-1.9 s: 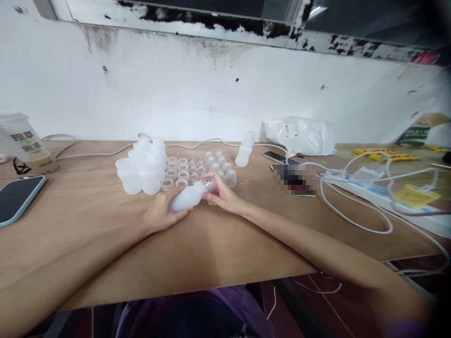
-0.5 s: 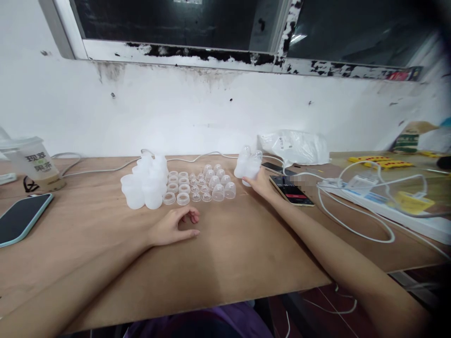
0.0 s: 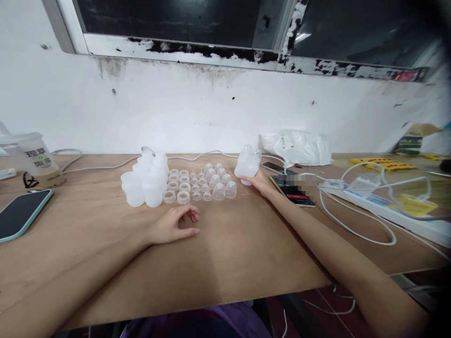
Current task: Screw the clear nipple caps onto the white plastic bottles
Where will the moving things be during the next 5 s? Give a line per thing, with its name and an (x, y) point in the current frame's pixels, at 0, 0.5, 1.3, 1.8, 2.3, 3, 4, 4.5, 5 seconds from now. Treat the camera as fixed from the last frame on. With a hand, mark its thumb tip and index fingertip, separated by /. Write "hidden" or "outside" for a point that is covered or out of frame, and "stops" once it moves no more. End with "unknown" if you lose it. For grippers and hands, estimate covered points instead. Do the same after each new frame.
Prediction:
translucent screw ring: (183, 197) (183, 197) (183, 197) (183, 197) (183, 197) (185, 206) (183, 200) (184, 202) (189, 205)
left hand: (199, 231)/(200, 217) (199, 230)/(201, 217) (190, 232)/(198, 208) (190, 232)/(197, 206) (190, 230)/(196, 208) (187, 213)/(189, 198) (184, 206)/(183, 192) (185, 208)/(185, 194) (191, 212)/(189, 200)
right hand: (241, 176)/(246, 166) (238, 177)/(244, 164) (196, 229)/(189, 208) (198, 227)/(192, 206) (198, 226)/(191, 207) (197, 194)/(195, 196) (205, 197)/(203, 187) (205, 197)/(204, 188) (199, 207)/(183, 201)

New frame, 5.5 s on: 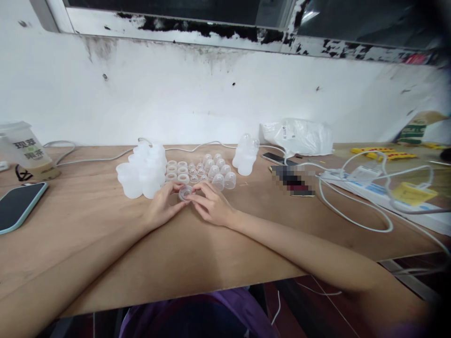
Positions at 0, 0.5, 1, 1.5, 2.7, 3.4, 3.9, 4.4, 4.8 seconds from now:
clear silicone nipple: (187, 192) (190, 196) (190, 197) stops
left hand: (188, 201)/(184, 191) (190, 204)/(190, 194) (187, 195)/(187, 192) (188, 198)/(187, 196) (188, 201)/(187, 198) (188, 202)/(189, 198) (186, 201)/(187, 198) (191, 198)/(192, 194) (193, 195)/(193, 191)
right hand: (196, 203)/(186, 199) (193, 199)/(190, 186) (195, 193)/(191, 192) (197, 196)/(196, 196) (197, 202)/(195, 197) (198, 201)/(194, 196) (197, 201)/(192, 197) (196, 198)/(193, 193) (195, 195)/(191, 190)

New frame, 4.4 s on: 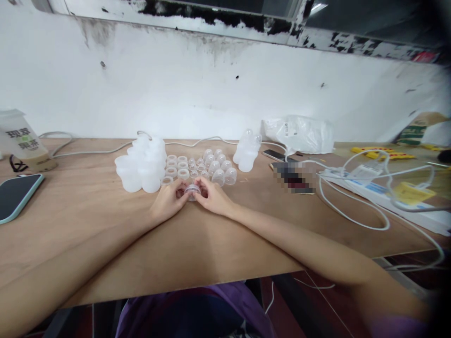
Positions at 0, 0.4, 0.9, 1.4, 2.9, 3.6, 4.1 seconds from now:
white plastic bottle: (150, 178) (150, 178) (150, 178) (150, 178) (150, 178) (150, 178) (173, 187)
clear silicone nipple: (192, 194) (193, 194) (192, 196) (191, 197) (191, 196) (197, 190) (201, 185)
left hand: (191, 193)/(192, 188) (192, 190)/(193, 186) (191, 191)/(190, 189) (191, 191)/(189, 190) (190, 196)/(188, 188) (159, 169)/(145, 149) (172, 176)/(164, 159)
right hand: (195, 193)/(193, 188) (195, 190)/(191, 185) (194, 192)/(192, 190) (193, 193)/(191, 192) (196, 194)/(185, 186) (194, 192)/(191, 182) (201, 179)/(197, 176)

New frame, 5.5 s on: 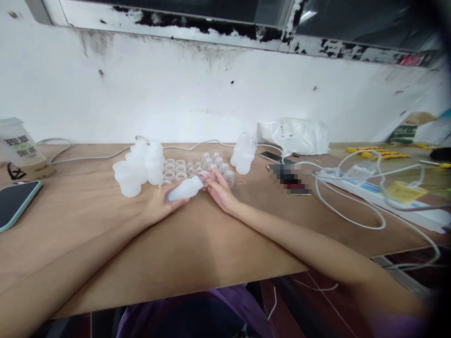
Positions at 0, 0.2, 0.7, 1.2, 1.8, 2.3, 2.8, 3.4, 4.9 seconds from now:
white plastic bottle: (184, 191) (182, 191) (184, 194) (185, 197) (185, 196) (184, 197) (187, 197) (188, 195) (176, 186)
translucent screw ring: (199, 181) (198, 183) (201, 188) (202, 193) (202, 192) (201, 192) (202, 193) (205, 191) (191, 175)
clear silicone nipple: (204, 178) (203, 181) (206, 186) (207, 192) (207, 192) (207, 192) hidden hidden (197, 172)
clear dome cap: (228, 178) (228, 178) (228, 178) (228, 178) (228, 178) (228, 178) (228, 178) (228, 178) (205, 183)
left hand: (187, 198)/(186, 181) (185, 197)/(185, 184) (186, 204)/(186, 183) (186, 206)/(188, 185) (185, 205)/(187, 184) (186, 206)/(188, 184) (184, 204)/(188, 184) (186, 204)/(188, 184) (180, 193)/(175, 179)
right hand: (205, 176)/(207, 174) (199, 191)/(201, 175) (202, 193)/(198, 183) (202, 194)/(200, 191) (200, 200)/(196, 186) (200, 202)/(197, 189) (199, 187)/(201, 195) (205, 179)/(207, 187) (207, 178)/(203, 173)

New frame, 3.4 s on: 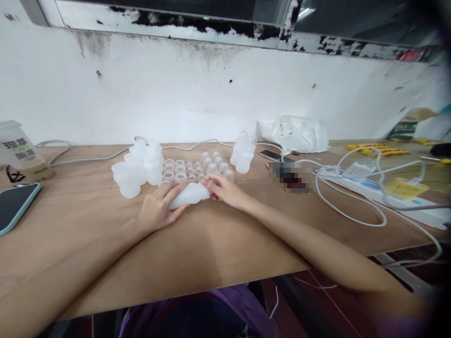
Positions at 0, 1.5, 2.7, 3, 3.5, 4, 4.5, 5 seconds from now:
white plastic bottle: (188, 195) (176, 186) (181, 190) (182, 192) (185, 195) (187, 197) (186, 199) (255, 168)
translucent screw ring: (204, 191) (191, 175) (196, 181) (197, 183) (200, 185) (201, 188) (201, 187) (260, 151)
clear silicone nipple: hidden (196, 172) (201, 178) (203, 180) (205, 182) (207, 185) (207, 183) (262, 144)
clear dome cap: (228, 176) (204, 182) (210, 178) (209, 179) (208, 182) (208, 184) (209, 181) (263, 143)
left hand: (186, 204)/(187, 184) (180, 193)/(175, 179) (184, 198)/(179, 182) (184, 200)/(182, 182) (186, 204)/(183, 185) (191, 205)/(191, 190) (191, 202)/(194, 191) (193, 213)/(199, 197)
right hand: (205, 178)/(206, 187) (207, 178)/(202, 173) (209, 180)/(206, 171) (207, 184)/(204, 173) (203, 191)/(202, 177) (204, 191)/(204, 179) (202, 194)/(202, 176) (254, 158)/(259, 138)

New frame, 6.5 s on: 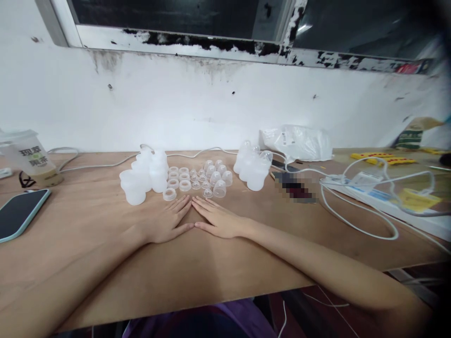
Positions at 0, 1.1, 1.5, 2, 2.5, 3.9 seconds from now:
translucent screw ring: (169, 194) (169, 194) (177, 199) (186, 204) (184, 201) (189, 202)
clear silicone nipple: (208, 192) (208, 192) (208, 193) (203, 202) (201, 201) (199, 196)
left hand: (192, 226)/(193, 200) (189, 215)/(190, 204) (185, 211)/(187, 201) (188, 213)/(191, 200) (187, 207)/(186, 195) (191, 210)/(187, 195)
right hand: (196, 228)/(190, 203) (201, 212)/(195, 200) (209, 192)/(208, 184) (202, 204)/(200, 199) (203, 204)/(199, 196) (205, 201)/(195, 198)

